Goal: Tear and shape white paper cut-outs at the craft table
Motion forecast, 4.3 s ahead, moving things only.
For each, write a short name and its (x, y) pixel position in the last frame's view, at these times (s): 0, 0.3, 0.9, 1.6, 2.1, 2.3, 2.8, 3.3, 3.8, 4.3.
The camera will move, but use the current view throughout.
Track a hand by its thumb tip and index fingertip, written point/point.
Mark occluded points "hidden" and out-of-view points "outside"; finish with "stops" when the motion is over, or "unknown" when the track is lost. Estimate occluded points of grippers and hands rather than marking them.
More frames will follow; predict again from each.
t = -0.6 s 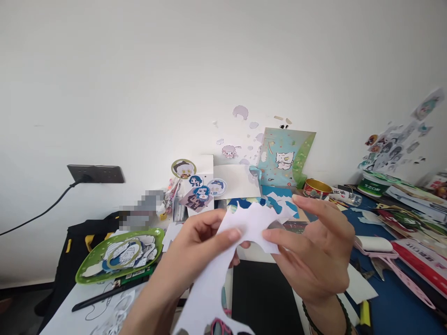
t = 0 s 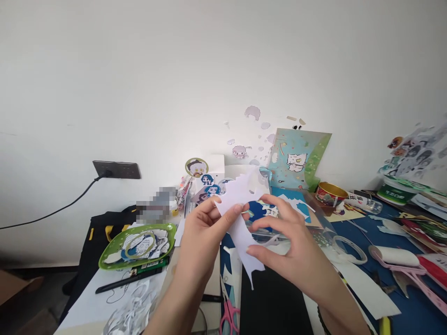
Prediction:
white paper scrap with jagged cut-outs: (239, 223) (255, 201) (225, 179) (228, 181) (252, 194) (254, 195) (252, 192) (227, 183) (207, 188) (215, 189)
small pale grey cut-out piece: hidden hidden (245, 214) (249, 212) (254, 231) (253, 229) (259, 224) (255, 193) (245, 196) (258, 187)
left hand: (242, 206)/(241, 201) (254, 214)/(252, 207) (240, 203)/(237, 198) (239, 202)/(240, 201) (249, 214)/(246, 190) (250, 213)/(257, 206) (256, 227)/(250, 200) (239, 203)/(231, 188) (234, 202)/(226, 193) (230, 203)/(224, 194)
right hand: (249, 244)/(251, 236) (260, 215)/(261, 226) (289, 207)/(262, 203) (282, 213)/(263, 207) (263, 228)/(261, 228) (262, 227)/(260, 229) (263, 222)/(260, 223) (281, 208)/(268, 199) (269, 221)/(258, 206) (285, 225)/(272, 198)

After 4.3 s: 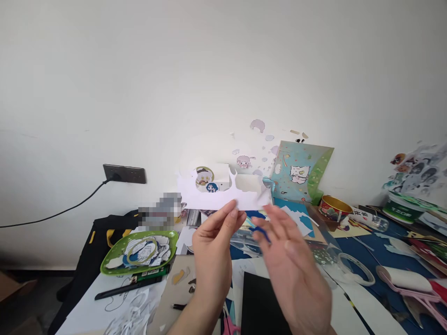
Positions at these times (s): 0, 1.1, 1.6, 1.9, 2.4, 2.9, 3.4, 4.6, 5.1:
white paper scrap with jagged cut-outs: (223, 198) (249, 213) (257, 220) (249, 204) (249, 204) (257, 230) (240, 287) (242, 244) (243, 217)
small pale grey cut-out piece: (264, 198) (275, 197) (326, 185) (241, 216) (246, 210) (257, 218) (269, 236) (263, 211) (278, 190)
left hand: (237, 212)/(232, 203) (227, 207)/(223, 195) (230, 209)/(213, 188) (247, 216)/(247, 206) (243, 209)/(245, 206) (253, 217)/(247, 205) (268, 242)/(269, 227) (252, 217)/(249, 202) (233, 201)/(231, 186)
right hand: (290, 237)/(278, 209) (280, 217)/(276, 222) (332, 210)/(338, 191) (301, 263)/(263, 219) (288, 245)/(262, 212) (282, 238)/(272, 213) (282, 238)/(272, 218) (302, 227)/(275, 212) (262, 238)/(263, 207)

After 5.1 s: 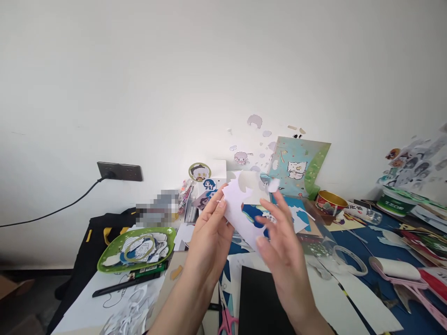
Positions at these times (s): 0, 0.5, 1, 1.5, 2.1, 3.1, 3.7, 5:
white paper scrap with jagged cut-outs: (239, 212) (249, 213) (251, 220) (253, 208) (257, 215) (255, 213) (257, 207) (259, 206)
small pale grey cut-out piece: (274, 185) (264, 188) (271, 216) (252, 224) (275, 209) (277, 215) (258, 220) (259, 218)
left hand: (229, 197)/(227, 182) (234, 203)/(238, 200) (238, 209)/(234, 209) (250, 212)/(245, 220) (249, 209)/(244, 217) (239, 203)/(234, 207) (257, 214)/(252, 217) (258, 214)/(254, 221)
right hand: (258, 233)/(259, 202) (257, 223)/(256, 232) (279, 218)/(279, 209) (256, 226)/(259, 217) (275, 214)/(274, 209) (284, 216)/(283, 209) (264, 224)/(262, 216) (267, 224)/(263, 216)

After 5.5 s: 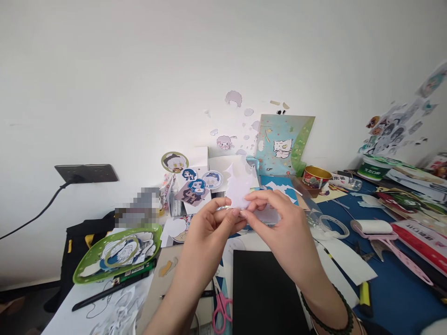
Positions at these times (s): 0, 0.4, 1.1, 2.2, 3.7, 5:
white paper scrap with jagged cut-outs: (239, 192) (240, 191) (238, 195) (240, 195) (242, 197) (248, 197)
small pale grey cut-out piece: (240, 205) (245, 210) (241, 212) (242, 214) (245, 216) (246, 214)
left hand: (245, 207)/(233, 205) (246, 206)/(232, 203) (241, 207)/(228, 200) (250, 219)/(229, 202) (242, 205)/(241, 216) (249, 209)/(238, 206)
right hand: (248, 210)/(244, 202) (257, 203)/(253, 204) (252, 210)/(252, 214) (254, 212)/(258, 219) (257, 215)/(261, 224) (253, 211)/(258, 218)

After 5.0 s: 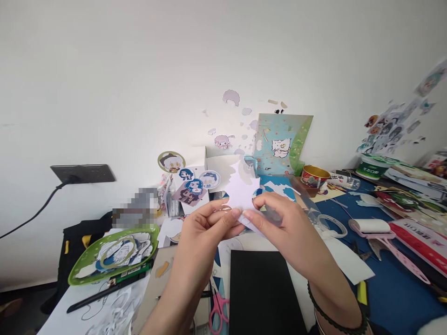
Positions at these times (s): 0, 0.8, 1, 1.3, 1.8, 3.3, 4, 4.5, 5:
white paper scrap with jagged cut-outs: (244, 197) (257, 201) (258, 204) (262, 204) (254, 209) (255, 221) (255, 221) (252, 223) (236, 203)
small pale grey cut-out piece: (242, 214) (247, 212) (246, 212) (245, 213) (237, 217) (241, 217) (238, 213) (237, 214) (230, 205)
left hand: (244, 209)/(234, 206) (247, 210)/(246, 213) (245, 210)/(246, 218) (240, 209)/(244, 220) (231, 207)/(238, 223) (240, 212)/(237, 223) (247, 220)/(234, 220) (248, 220)/(233, 211) (226, 198)/(215, 201)
right hand: (249, 211)/(254, 219) (258, 205)/(269, 227) (256, 206)/(272, 228) (251, 209)/(280, 237) (245, 215)/(278, 242) (250, 206)/(261, 232) (249, 203)/(265, 227) (247, 201)/(265, 226) (275, 179)/(268, 173)

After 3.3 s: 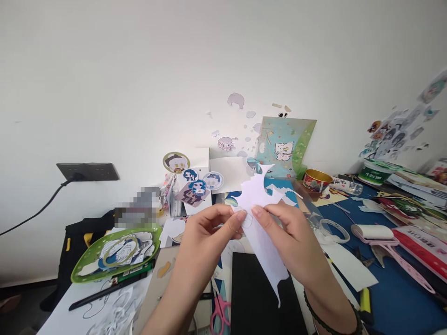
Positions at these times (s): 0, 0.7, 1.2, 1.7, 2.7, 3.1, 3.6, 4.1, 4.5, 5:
white paper scrap with jagged cut-outs: (260, 223) (260, 223) (258, 225) (241, 204) (239, 197) (243, 194) stops
small pale grey cut-out piece: (247, 219) (244, 215) (243, 216) (235, 206) (239, 204) (238, 203) (237, 203) (237, 203) (238, 203) (237, 200)
left hand: (246, 213)/(243, 224) (252, 222)/(240, 221) (253, 222)/(239, 212) (231, 200)/(220, 202) (237, 201)/(229, 194) (237, 201)/(229, 197) (233, 201)/(231, 197) (233, 200)/(231, 197) (234, 201)/(234, 199) (235, 202)/(229, 197)
right hand: (255, 208)/(266, 235) (254, 205)/(270, 230) (252, 203)/(270, 228) (280, 181)/(273, 176) (243, 200)/(240, 203) (244, 199)/(241, 202) (244, 198)/(241, 201) (245, 197)/(242, 200) (246, 196)/(241, 198) (253, 189)/(243, 208)

